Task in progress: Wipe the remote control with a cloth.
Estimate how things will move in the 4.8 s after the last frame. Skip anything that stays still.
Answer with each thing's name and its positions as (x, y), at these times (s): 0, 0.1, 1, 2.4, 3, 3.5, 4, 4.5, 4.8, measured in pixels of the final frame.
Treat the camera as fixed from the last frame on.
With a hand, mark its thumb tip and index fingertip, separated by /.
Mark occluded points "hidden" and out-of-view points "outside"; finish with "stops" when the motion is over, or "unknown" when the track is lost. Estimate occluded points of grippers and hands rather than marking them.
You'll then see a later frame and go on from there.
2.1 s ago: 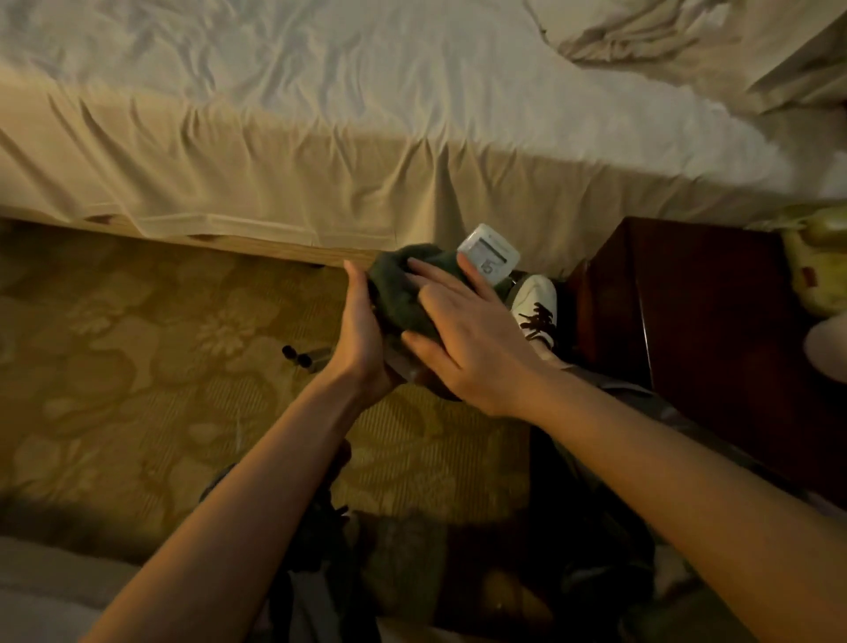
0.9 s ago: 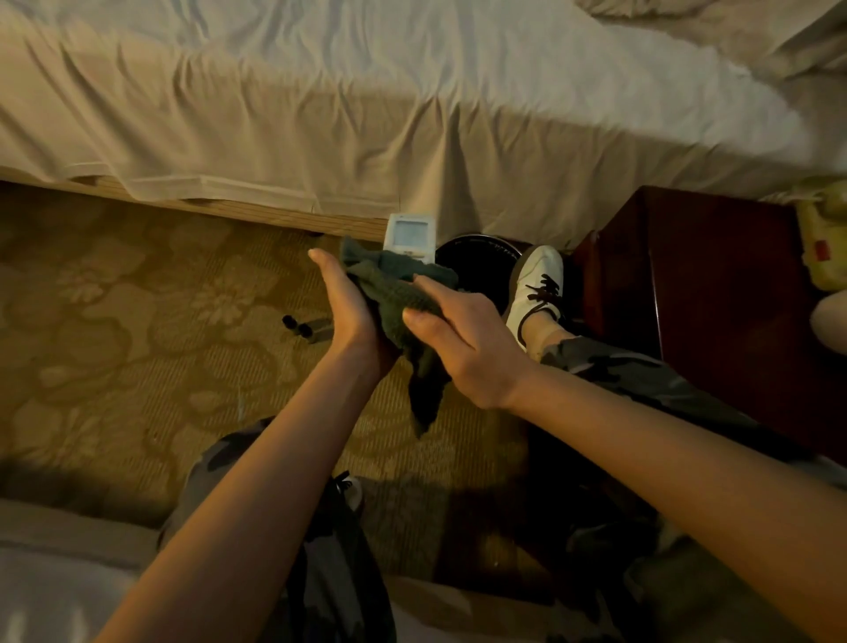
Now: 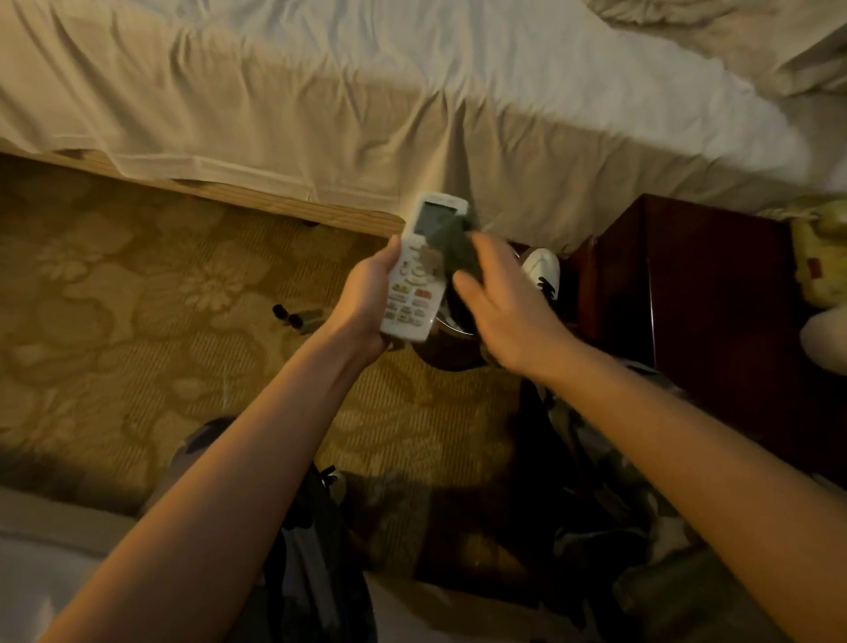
white air conditioner remote with screen: (423, 268) (389, 249) (420, 292) (391, 240) (440, 230) (443, 260) (463, 296) (429, 270) (449, 309)
dark green cloth: (450, 249) (407, 296) (409, 278) (439, 260) (405, 292) (498, 237) (513, 223) (398, 313) (487, 251)
left hand: (397, 241)/(433, 259) (361, 230)/(399, 237) (376, 230)/(452, 261) (367, 232)/(410, 225) (369, 203)/(454, 224) (419, 233)/(468, 260) (483, 249)/(501, 300) (400, 242)/(480, 281) (441, 256)/(494, 283)
right hand: (452, 269)/(450, 231) (401, 313)/(398, 260) (412, 302)/(404, 263) (449, 263)/(447, 226) (410, 283)/(404, 249) (510, 205)/(499, 201) (521, 201)/(511, 189) (393, 331)/(396, 296) (485, 223)/(485, 199)

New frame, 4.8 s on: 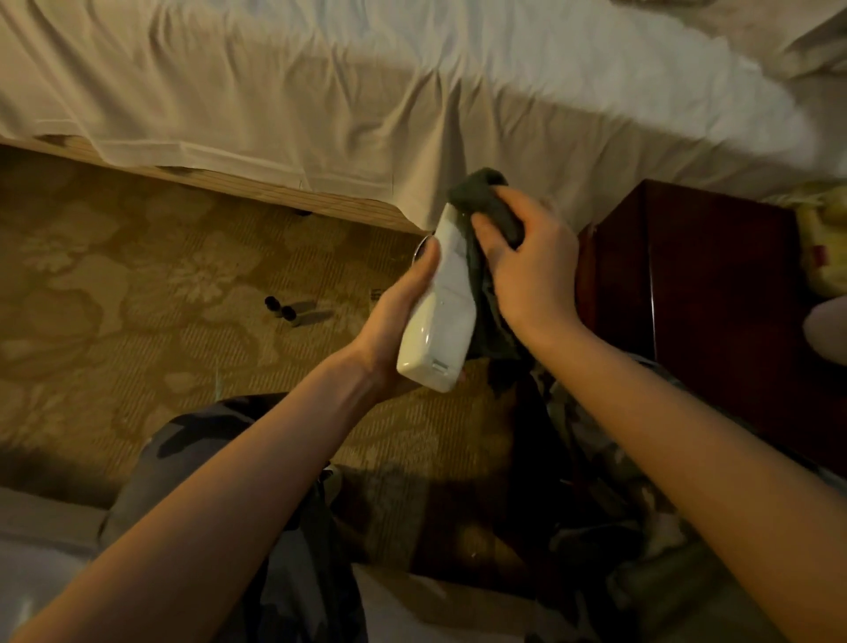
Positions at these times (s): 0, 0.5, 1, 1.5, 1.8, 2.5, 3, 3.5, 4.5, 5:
white air conditioner remote with screen: (442, 300) (396, 264) (447, 284) (386, 252) (366, 261) (373, 266) (374, 236) (462, 346) outside outside
dark green cloth: (482, 239) (442, 285) (479, 222) (388, 295) (393, 292) (421, 347) (441, 304) (497, 538) outside outside
left hand: (432, 244)/(489, 272) (377, 210)/(444, 227) (427, 240)/(486, 259) (372, 226)/(429, 262) (367, 229)/(430, 264) (359, 227)/(413, 248) (403, 224)/(407, 247) (502, 321)/(466, 324) outside (789, 564)/(826, 540)
right hand: (479, 208)/(480, 183) (438, 261)/(425, 266) (473, 220)/(469, 194) (385, 311)/(385, 270) (392, 299)/(395, 264) (431, 278)/(420, 265) (440, 261)/(434, 240) (445, 456)/(456, 402) outside outside

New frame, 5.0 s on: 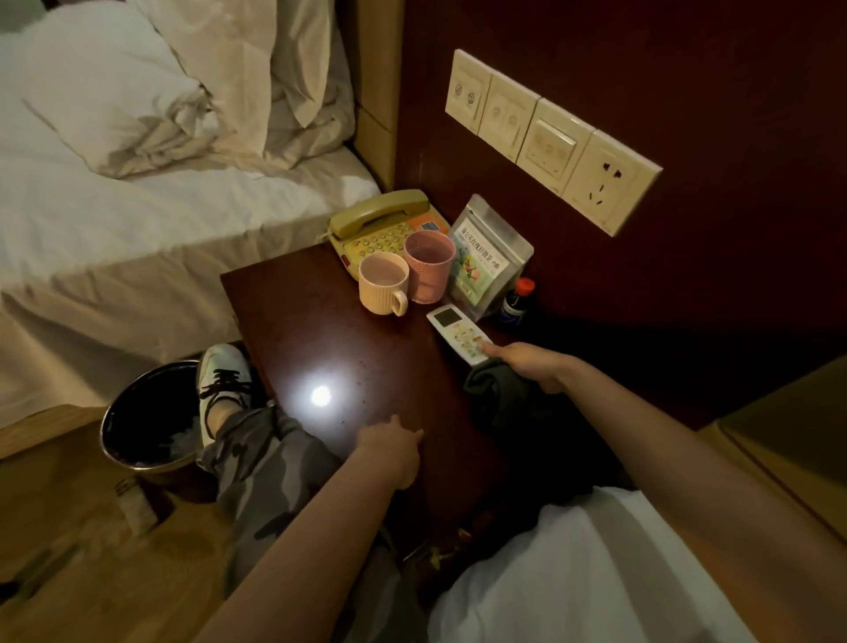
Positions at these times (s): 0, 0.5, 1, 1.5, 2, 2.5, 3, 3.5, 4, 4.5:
white air conditioner remote with screen: (462, 334) (472, 324) (465, 330) hidden hidden hidden hidden hidden hidden (368, 392)
dark green cloth: (503, 395) (510, 382) (499, 398) (367, 362) (97, 506) (172, 522) (223, 533) (203, 526) (173, 512) (65, 461)
gray TV remote: (136, 508) (136, 508) (136, 508) (136, 508) (136, 508) (136, 508) (136, 508) (138, 507) (59, 505) outside
left hand: (398, 454)/(425, 419) (402, 453)/(428, 418) (403, 464)/(421, 424) (228, 388)/(257, 375) outside/(25, 599) (105, 574)/(115, 572) (164, 518)/(145, 525) (158, 507)/(155, 516) (90, 525)/(84, 514) outside/(12, 504)
right hand: (477, 341)/(481, 368) (509, 339)/(500, 358) (496, 355)/(490, 371) (348, 305)/(339, 318) (59, 471)/(77, 473) (148, 501)/(158, 505) (206, 514)/(217, 519) (187, 507)/(187, 513) (149, 483)/(165, 489) (64, 410)/(43, 415)

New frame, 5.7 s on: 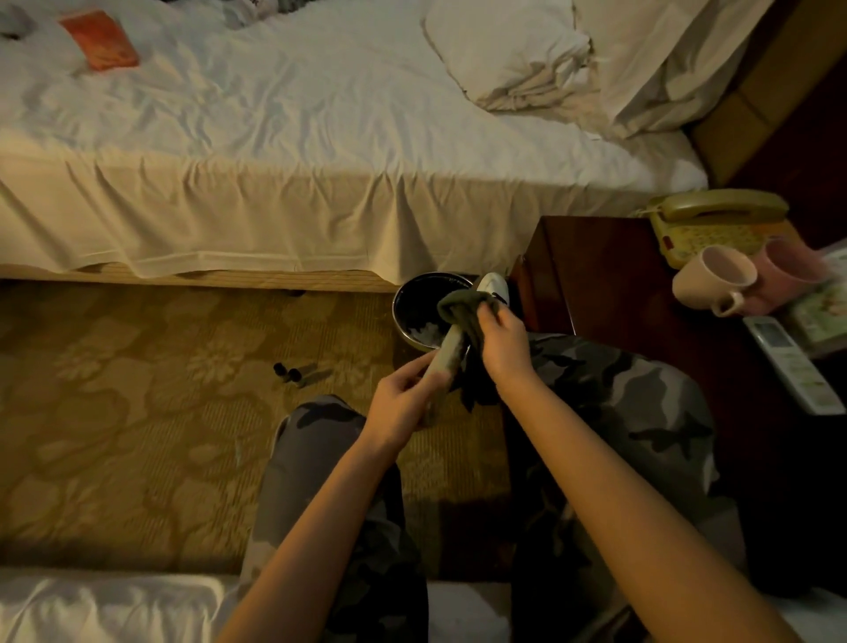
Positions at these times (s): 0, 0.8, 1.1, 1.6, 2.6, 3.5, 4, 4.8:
dark green cloth: (467, 325) (413, 377) (469, 406) (460, 411) (415, 375) (403, 403) (407, 415) (413, 392)
gray TV remote: (450, 355) (408, 395) (441, 397) (429, 390) hidden (425, 362) (436, 361) (458, 366)
left hand: (444, 369)/(445, 348) (431, 390)/(364, 325) (461, 412)/(421, 341) (446, 406)/(421, 334) (394, 363)/(384, 348) (379, 349)/(412, 378) (404, 355)/(416, 392) (385, 359)/(379, 396)
right hand: (477, 301)/(464, 301) (409, 379)/(395, 367) (449, 366)/(443, 362) (440, 366)/(434, 357) (451, 338)/(443, 343) (444, 357)/(432, 337) (456, 353)/(443, 335) (475, 331)/(472, 313)

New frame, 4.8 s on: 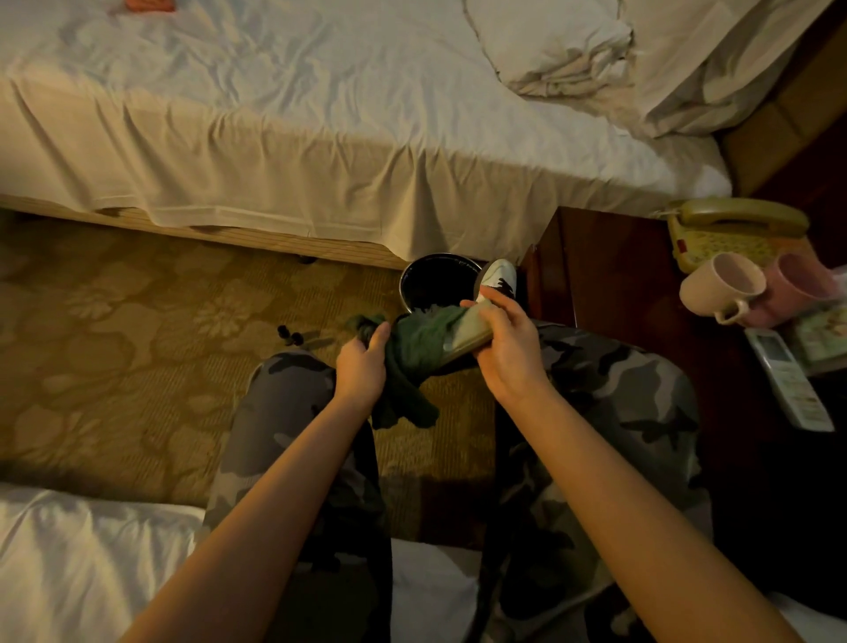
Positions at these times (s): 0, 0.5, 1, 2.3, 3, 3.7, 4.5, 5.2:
dark green cloth: (410, 358) (382, 369) (397, 393) (414, 392) (424, 425) (462, 365) (389, 409) (438, 427)
gray TV remote: (457, 337) (435, 329) (437, 358) (459, 369) (405, 339) (413, 365) (398, 359) (396, 379)
left hand: (386, 323)/(376, 357) (367, 333)/(396, 345) (392, 324)/(429, 352) (411, 369)/(407, 329) (408, 339)/(432, 324) (414, 324)/(445, 335) (381, 322)/(418, 335) (373, 329)/(411, 348)
right hand: (478, 304)/(476, 287) (456, 303)/(464, 282) (441, 319)/(437, 292) (483, 306)/(478, 295) (439, 319)/(404, 339) (473, 319)/(457, 330) (389, 431)/(384, 426) (418, 364)/(408, 342)

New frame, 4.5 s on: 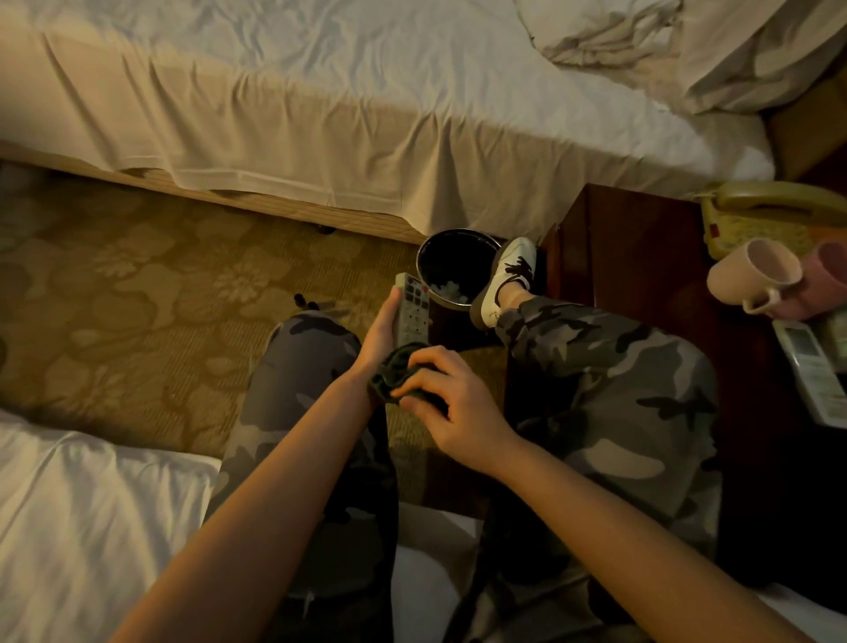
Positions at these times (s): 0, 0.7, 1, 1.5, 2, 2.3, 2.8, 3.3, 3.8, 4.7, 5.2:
dark green cloth: (401, 374) (448, 396) (436, 410) (429, 412) (445, 414) (455, 407) (508, 330) (430, 421) (428, 404) (795, 394) (751, 373)
gray TV remote: (412, 327) (408, 347) (392, 328) (416, 312) (456, 339) (443, 350) (414, 370) (397, 327) (422, 291) (827, 343) (791, 370)
left hand: (397, 290)/(433, 305) (388, 297)/(426, 318) (373, 283)/(403, 301) (411, 291)/(409, 287) (457, 341)/(459, 318) (454, 349)/(457, 334) (437, 336)/(449, 345) (362, 286)/(420, 301) (415, 301)/(455, 313) (804, 372)/(829, 344) (755, 351)/(739, 340)
right hand: (399, 395)/(395, 390) (431, 333)/(422, 311) (439, 352)/(428, 331) (445, 358)/(428, 351) (460, 360)/(438, 348) (471, 356)/(449, 349) (541, 305)/(515, 297) (436, 342)/(407, 357) (441, 338)/(423, 334) outside/(827, 374) (807, 392)/(781, 390)

